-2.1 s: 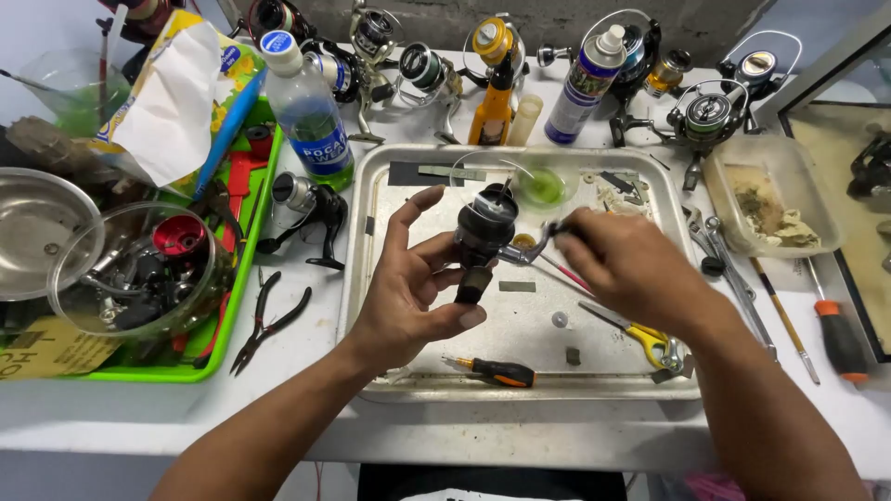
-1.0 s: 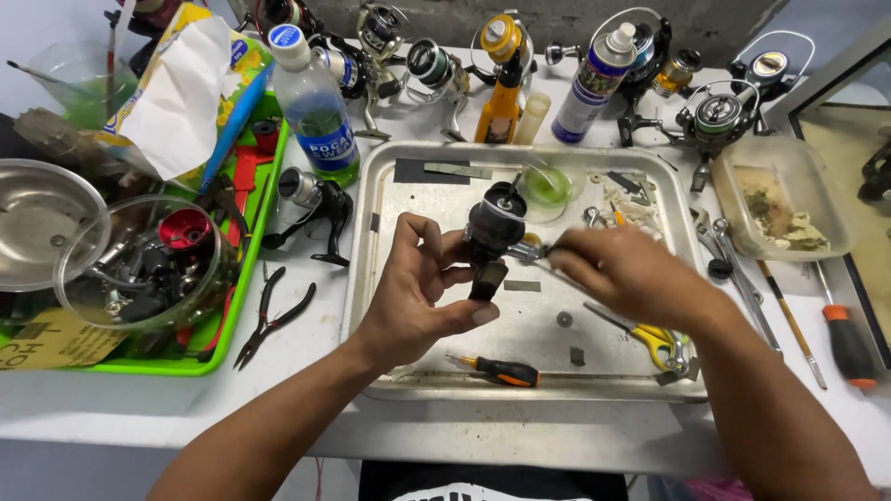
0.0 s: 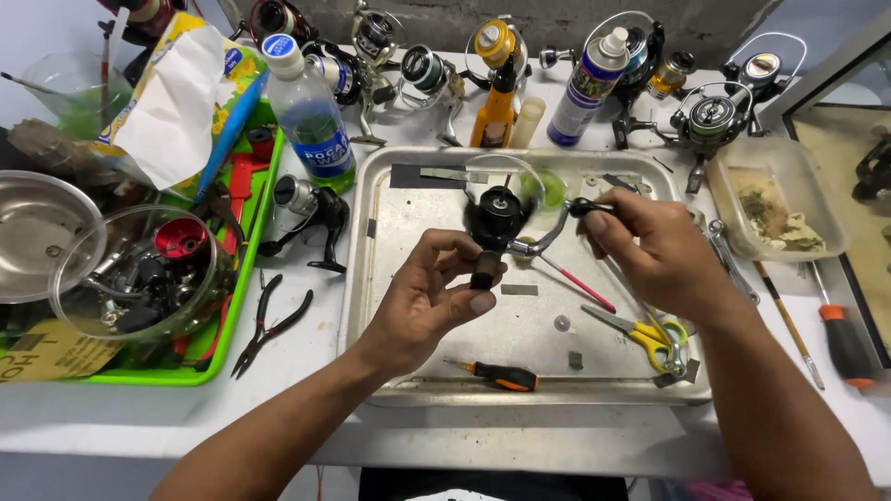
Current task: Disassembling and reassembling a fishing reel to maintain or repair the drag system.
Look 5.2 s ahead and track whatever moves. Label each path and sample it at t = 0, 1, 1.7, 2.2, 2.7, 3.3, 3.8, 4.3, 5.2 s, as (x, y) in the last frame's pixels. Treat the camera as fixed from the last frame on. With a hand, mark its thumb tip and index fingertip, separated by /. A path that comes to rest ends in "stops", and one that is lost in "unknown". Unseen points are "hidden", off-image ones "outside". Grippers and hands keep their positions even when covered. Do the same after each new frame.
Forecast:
black spinning reel with silver crank arm: (494, 231) (491, 240) (495, 241) (486, 239) (488, 234) (468, 221) (486, 230) (491, 235) (487, 238)
left hand: (486, 302)/(475, 260) (484, 299)/(497, 266) (489, 298)/(505, 275) (483, 294)/(499, 266) (472, 283)/(489, 255) (466, 275)/(478, 248) (478, 287)/(489, 259) (486, 290)/(499, 261) (483, 298)/(497, 266)
right hand: (593, 221)/(595, 245) (595, 254)/(583, 266) (580, 235)/(585, 241) (561, 332)/(561, 334) (550, 298)/(552, 305) (586, 406)/(581, 382) (583, 254)/(582, 222) (572, 293)/(552, 300) (579, 289)/(576, 304)

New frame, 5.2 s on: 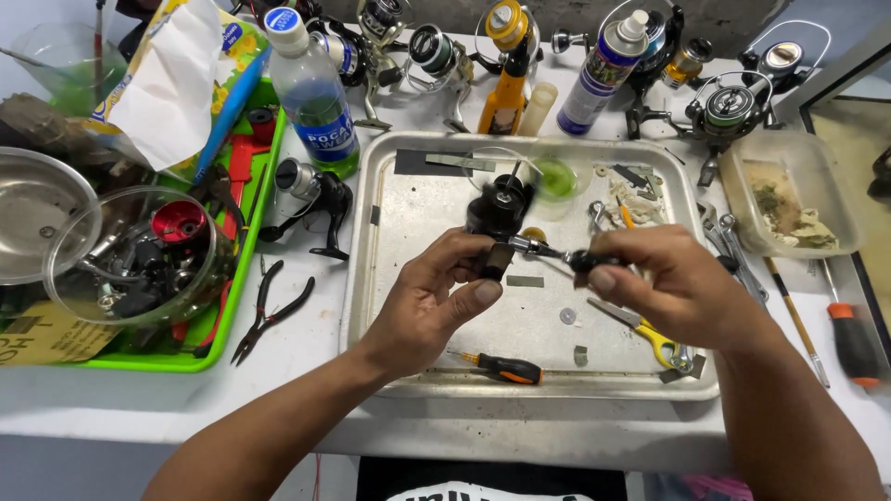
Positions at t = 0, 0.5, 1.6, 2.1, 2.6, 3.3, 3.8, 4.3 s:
black spinning reel with silver crank arm: (497, 227) (509, 238) (537, 264) (483, 213) (494, 221) stops
left hand: (493, 289)/(507, 256) (502, 298)/(514, 264) (513, 324)/(533, 299) (476, 266)/(491, 234) (491, 278)/(502, 248) (491, 284)/(501, 248) stops
right hand: (592, 282)/(587, 296) (555, 254)/(573, 163) (561, 301)/(574, 168) (553, 311)/(554, 306) (591, 259)/(576, 265) (584, 292)/(572, 302) (551, 268)/(551, 266) (592, 272)/(578, 281)

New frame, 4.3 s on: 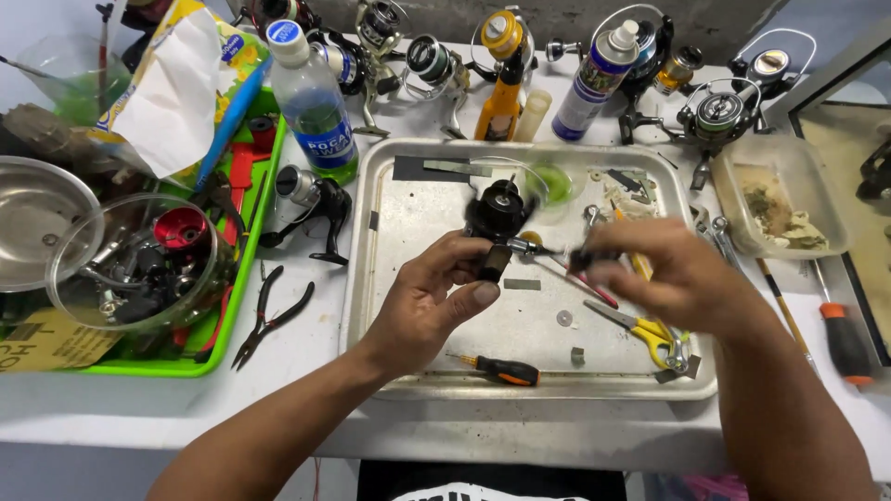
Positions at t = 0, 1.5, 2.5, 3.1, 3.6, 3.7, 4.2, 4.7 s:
black spinning reel with silver crank arm: (497, 228) (495, 229) (491, 232) (490, 227) (478, 212) (472, 210) (479, 215) (493, 226)
left hand: (493, 288)/(505, 253) (493, 293)/(498, 254) (488, 291)/(498, 253) (484, 285)/(494, 248) (470, 273)/(485, 241) (471, 271)/(479, 238) (478, 277)/(481, 238) (494, 293)/(498, 252)
right hand: (588, 273)/(575, 282) (557, 243)/(549, 234) (557, 260)/(557, 257) (570, 233)/(566, 227) (573, 414)/(577, 401) (571, 414)/(580, 400) (578, 332)/(564, 329) (589, 252)/(587, 244)

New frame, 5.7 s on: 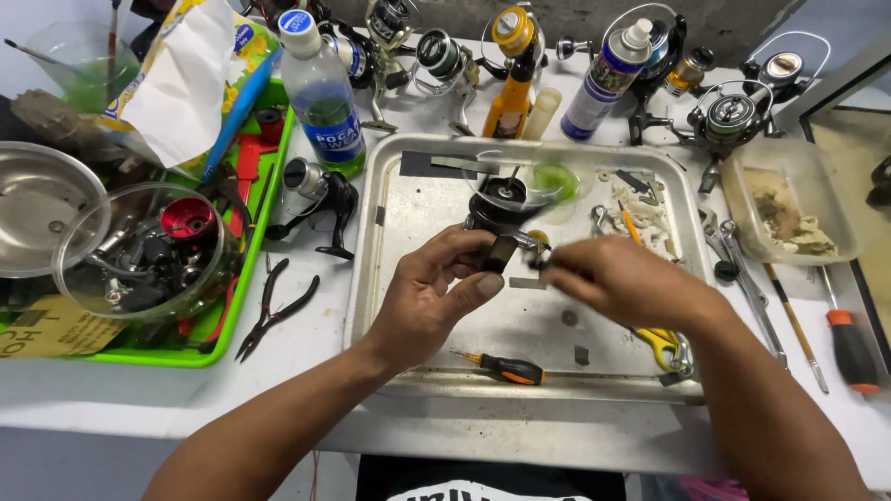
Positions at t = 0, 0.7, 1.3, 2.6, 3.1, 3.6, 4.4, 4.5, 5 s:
left hand: (495, 279)/(503, 243) (491, 279)/(497, 239) (500, 289)/(507, 247) (501, 292)/(510, 255) (501, 289)/(510, 250) (509, 302)/(516, 256) (502, 303)/(515, 264) (500, 302)/(510, 262) (500, 291)/(507, 251)
right hand: (550, 282)/(544, 278) (615, 280)/(631, 288) (607, 243)/(607, 235) (551, 343)/(587, 347) (576, 308)/(562, 311) (609, 237)/(596, 252) (619, 239)/(596, 252) (575, 234)/(565, 241) (544, 325)/(561, 329)

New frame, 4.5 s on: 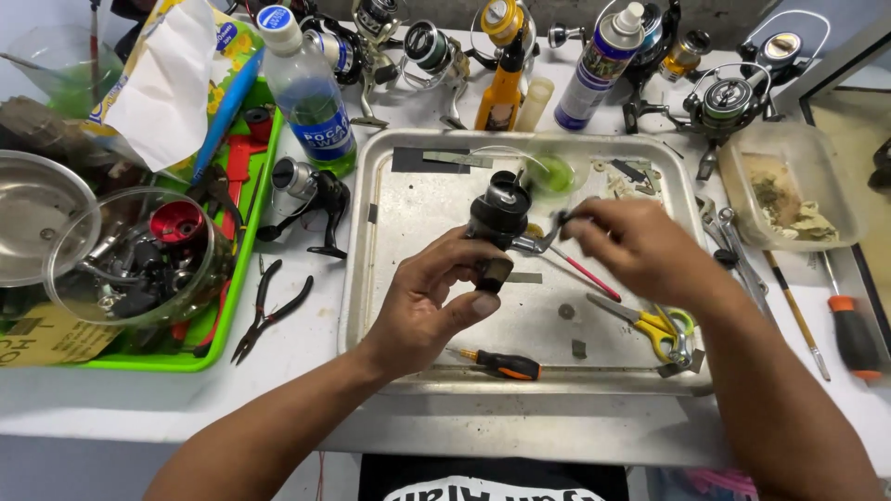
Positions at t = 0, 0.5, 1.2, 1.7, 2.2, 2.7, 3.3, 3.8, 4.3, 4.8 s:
black spinning reel with silver crank arm: (498, 230) (501, 224) (489, 219) (498, 223) (502, 225) (507, 234) (503, 224) (500, 234) (477, 214) (483, 217)
left hand: (493, 301)/(503, 260) (494, 289)/(501, 249) (493, 287)/(500, 242) (488, 296)/(498, 252) (498, 302)/(506, 260) (504, 317)/(511, 273) (498, 300)/(506, 259) (502, 310)/(513, 271) (475, 283)/(482, 242) (483, 287)/(490, 244)
right hand: (571, 229)/(561, 237) (541, 322)/(558, 326) (539, 279)/(542, 290) (570, 226)/(570, 238) (530, 332)/(566, 330) (612, 236)/(599, 259) (543, 328)/(556, 329) (607, 222)/(595, 236) (648, 169)/(618, 208) (576, 263)/(567, 233)

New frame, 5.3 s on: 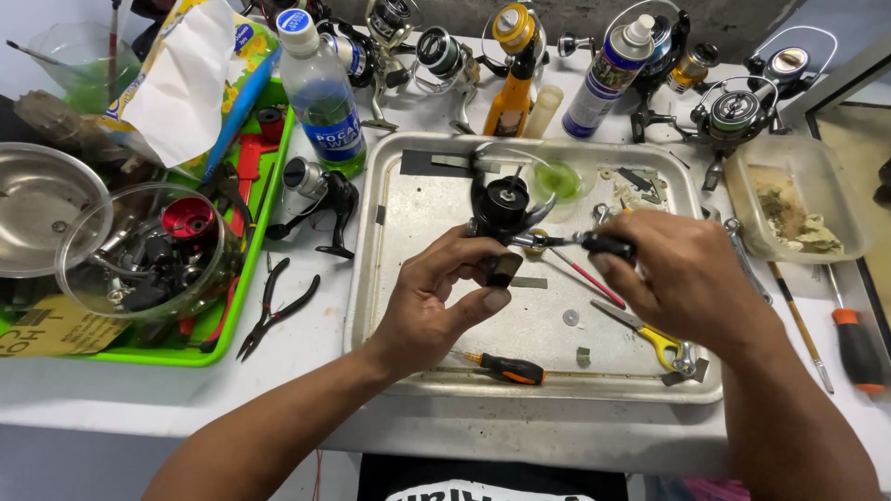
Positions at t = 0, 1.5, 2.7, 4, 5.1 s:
black spinning reel with silver crank arm: (501, 225) (497, 226) (498, 227) (488, 217) (531, 257)
left hand: (502, 295)/(510, 255) (502, 295)/(506, 251) (502, 297)/(506, 250) (488, 286)/(494, 245) (533, 358)/(496, 272)
right hand: (596, 259)/(598, 241) (560, 359)/(582, 350) (564, 292)/(549, 274) (576, 422)/(571, 395) (603, 260)/(611, 224)

